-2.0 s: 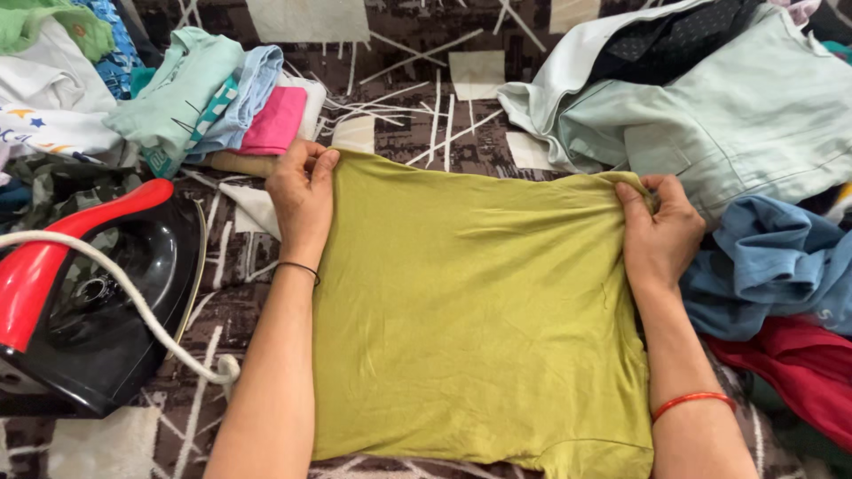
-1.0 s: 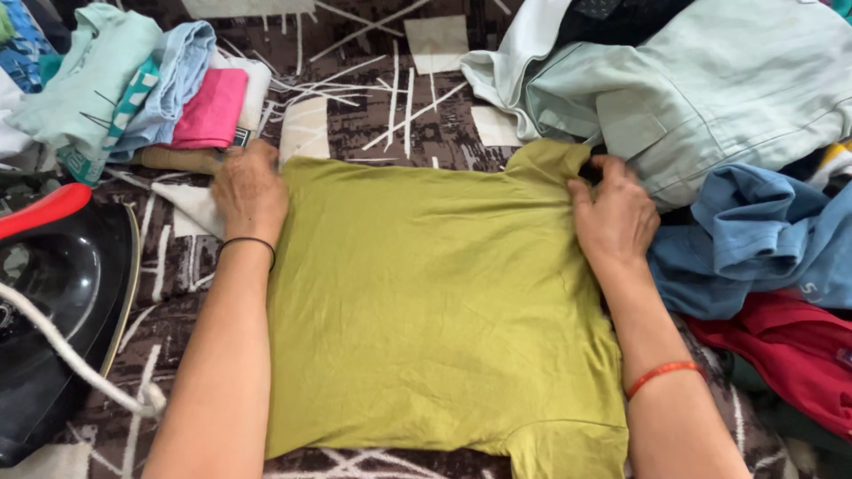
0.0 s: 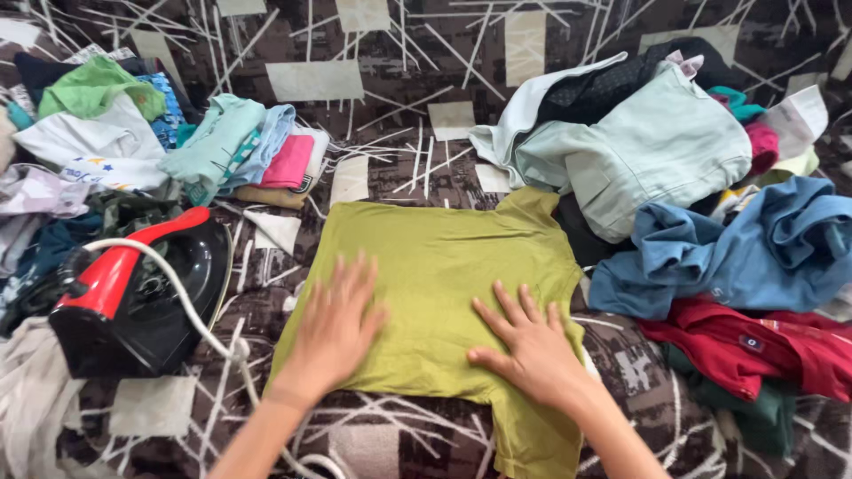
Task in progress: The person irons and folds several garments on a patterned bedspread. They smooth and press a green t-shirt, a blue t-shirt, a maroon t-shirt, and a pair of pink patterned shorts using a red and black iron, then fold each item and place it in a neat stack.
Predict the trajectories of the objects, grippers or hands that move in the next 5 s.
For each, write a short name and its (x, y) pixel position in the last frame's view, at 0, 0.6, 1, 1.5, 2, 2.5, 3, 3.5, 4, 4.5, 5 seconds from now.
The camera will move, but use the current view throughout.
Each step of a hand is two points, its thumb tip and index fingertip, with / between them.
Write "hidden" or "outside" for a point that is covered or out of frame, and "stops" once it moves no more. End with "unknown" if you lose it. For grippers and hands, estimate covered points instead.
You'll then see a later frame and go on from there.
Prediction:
olive green t-shirt: (433, 299) (453, 313) (453, 313) (453, 313) (453, 313) (453, 313) (453, 313) (453, 313) (453, 313) (450, 324) (447, 287)
red and black iron: (144, 295) (144, 295) (155, 301) (273, 352) (365, 284) (335, 260) (300, 284) (154, 321) (125, 334) stops
left hand: (379, 310)/(364, 265) (314, 316)/(311, 292) (174, 256)/(130, 248) (271, 320)/(282, 279) (372, 232)/(375, 215) (323, 211)/(324, 205) (292, 244)/(304, 217) (155, 285)/(164, 244) (314, 394)/(325, 357) (303, 392)/(309, 379) (301, 307)/(289, 277)
right hand: (473, 355)/(480, 298) (496, 374)/(507, 317) (475, 400)/(487, 319) (444, 435)/(435, 381) (445, 427)/(437, 374) (443, 431)/(435, 376) (447, 434)/(439, 381) (450, 431)/(440, 378) (518, 476)/(500, 430) (612, 453)/(571, 419) (597, 317)/(626, 286)

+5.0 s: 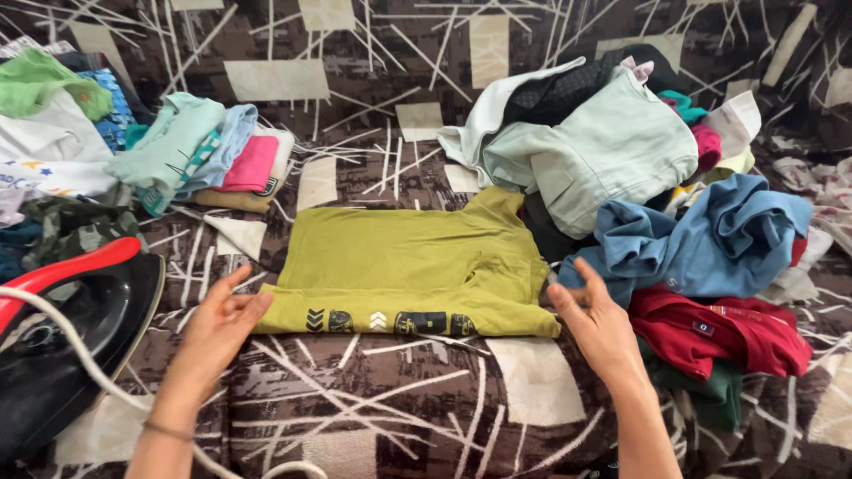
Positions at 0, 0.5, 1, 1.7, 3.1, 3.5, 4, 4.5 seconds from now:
olive green t-shirt: (413, 273) (406, 283) (417, 328) (423, 324) (428, 346) (416, 353) (486, 353) (482, 358)
left hand: (265, 299)/(251, 270) (255, 315)/(254, 289) (271, 279)/(277, 268) (317, 253)/(309, 248) (301, 323)/(262, 332) (305, 328)/(278, 338) (450, 310)/(430, 319) (450, 310)/(433, 295)
right hand: (554, 295)/(580, 264) (554, 340)/(556, 294) (549, 246)/(560, 225) (517, 243)/(528, 235) (580, 310)/(596, 340) (517, 341)/(550, 324) (537, 339)/(544, 312) (540, 334)/(556, 365)

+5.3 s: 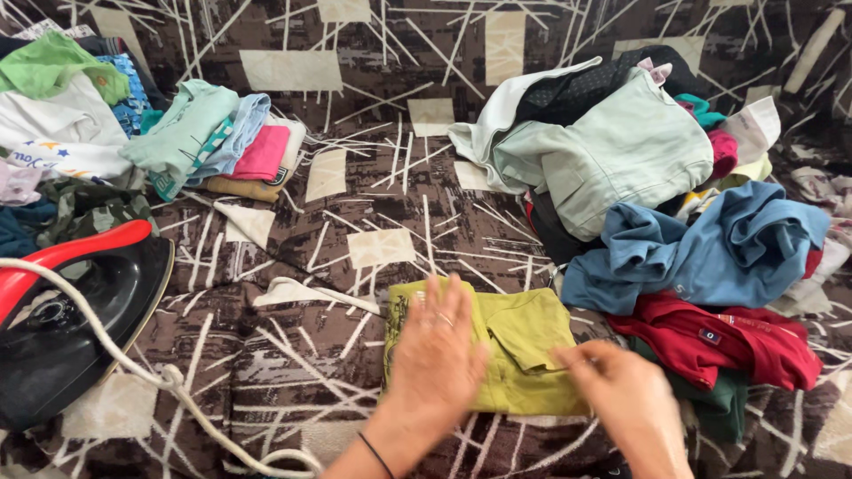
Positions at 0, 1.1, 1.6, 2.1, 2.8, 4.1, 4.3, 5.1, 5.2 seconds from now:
olive green t-shirt: (495, 346) (425, 329) (440, 335) (450, 341) (452, 337) (147, 131) stops
blue t-shirt: (699, 253) (699, 253) (699, 253) (699, 253) (699, 253) (699, 253) (699, 253) (662, 260) (673, 224)
left hand: (492, 346)/(460, 291) (421, 327)/(405, 258) (435, 339)/(408, 315) (404, 283)/(393, 267) (421, 333)/(397, 313) (335, 170)/(328, 174) (460, 191)/(460, 204) (439, 206)/(426, 190) (427, 189)/(415, 176)
right hand: (557, 349)/(575, 363) (408, 390)/(432, 307) (475, 301)/(488, 258) (518, 332)/(530, 367) (490, 351)/(506, 318) (425, 250)/(428, 219) (488, 241)/(492, 224) (667, 216)/(690, 207) (605, 217)/(614, 203)

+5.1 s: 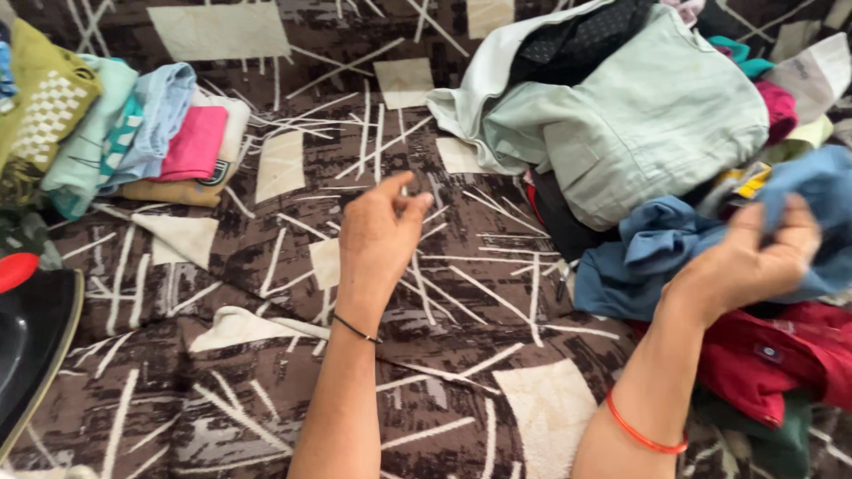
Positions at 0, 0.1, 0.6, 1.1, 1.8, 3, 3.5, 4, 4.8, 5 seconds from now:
blue t-shirt: (712, 239) (737, 197) (457, 271) (346, 179) (356, 232) (409, 331) (422, 339) (398, 284) (418, 267) (418, 267)
left hand: (431, 196)/(412, 172) (413, 175)/(396, 156) (416, 205)/(356, 172) (242, 146)/(221, 120) (225, 209)/(171, 181) (284, 215)/(290, 169) (318, 236)/(274, 220) (266, 168)/(253, 164) (242, 207)/(241, 224) (239, 242)/(232, 235)
right hand: (740, 191)/(775, 178) (659, 200)/(672, 180) (524, 243)/(546, 194) (603, 183)/(625, 171) (451, 279)/(428, 261) (506, 187)/(509, 178) (488, 227)/(515, 192) (506, 154)/(512, 131) (576, 208)/(563, 202) (608, 257)/(594, 252)

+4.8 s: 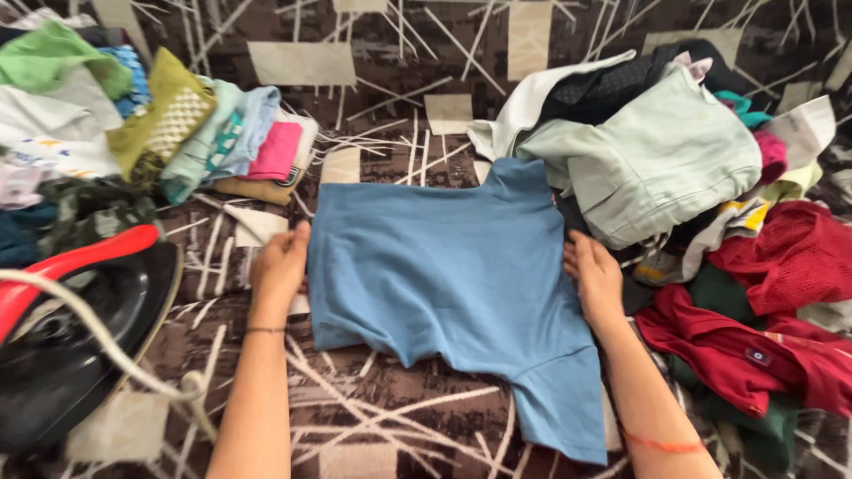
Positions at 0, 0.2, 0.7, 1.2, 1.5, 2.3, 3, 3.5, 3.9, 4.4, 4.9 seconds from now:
red and black iron: (75, 333) (75, 333) (75, 333) (75, 333) (75, 333) (75, 333) (113, 314) (162, 358) (405, 341) (438, 335) (425, 362)
blue t-shirt: (453, 279) (453, 279) (447, 297) stops
left hand: (303, 221)/(297, 236) (309, 246)/(297, 242) (303, 352)/(310, 340) (267, 321)/(281, 317) (421, 315)/(407, 277) (404, 333)/(373, 291) (117, 291)/(53, 297) (158, 335)/(144, 301) (441, 332)/(435, 296) (479, 324)/(456, 292) (468, 362)/(443, 325)
right hand: (586, 238)/(576, 233) (614, 280)/(602, 278) (582, 358)/(594, 323) (617, 338)/(636, 317) (488, 399)/(508, 350) (548, 444)/(556, 429) (491, 377)/(490, 328) (510, 376)/(501, 343) (573, 313)/(564, 289) (583, 306)/(600, 311) (572, 309)/(573, 318)

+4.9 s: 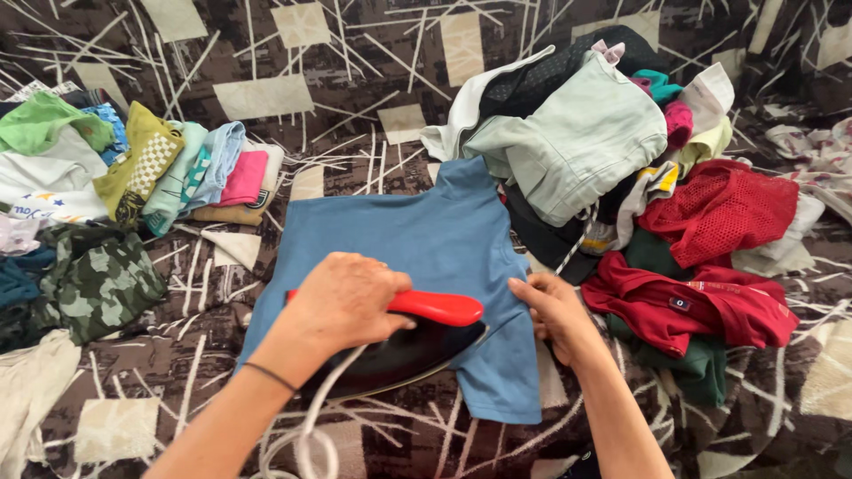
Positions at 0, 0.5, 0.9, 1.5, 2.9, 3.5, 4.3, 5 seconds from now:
red and black iron: (383, 341) (464, 343) (446, 367) (367, 363) (411, 289) (394, 276) (458, 245) (384, 248)
left hand: (410, 330)/(387, 301) (497, 329)/(479, 310) (473, 356)/(466, 346) (378, 340)/(380, 324) (422, 257)/(423, 254) (405, 243)/(407, 241) (470, 213)/(472, 212) (386, 223)/(388, 216)
right hand: (515, 281)/(520, 289) (612, 251)/(571, 256) (596, 252)/(559, 257) (522, 267)/(532, 266) (528, 274)/(546, 273) (533, 280)/(550, 265) stops

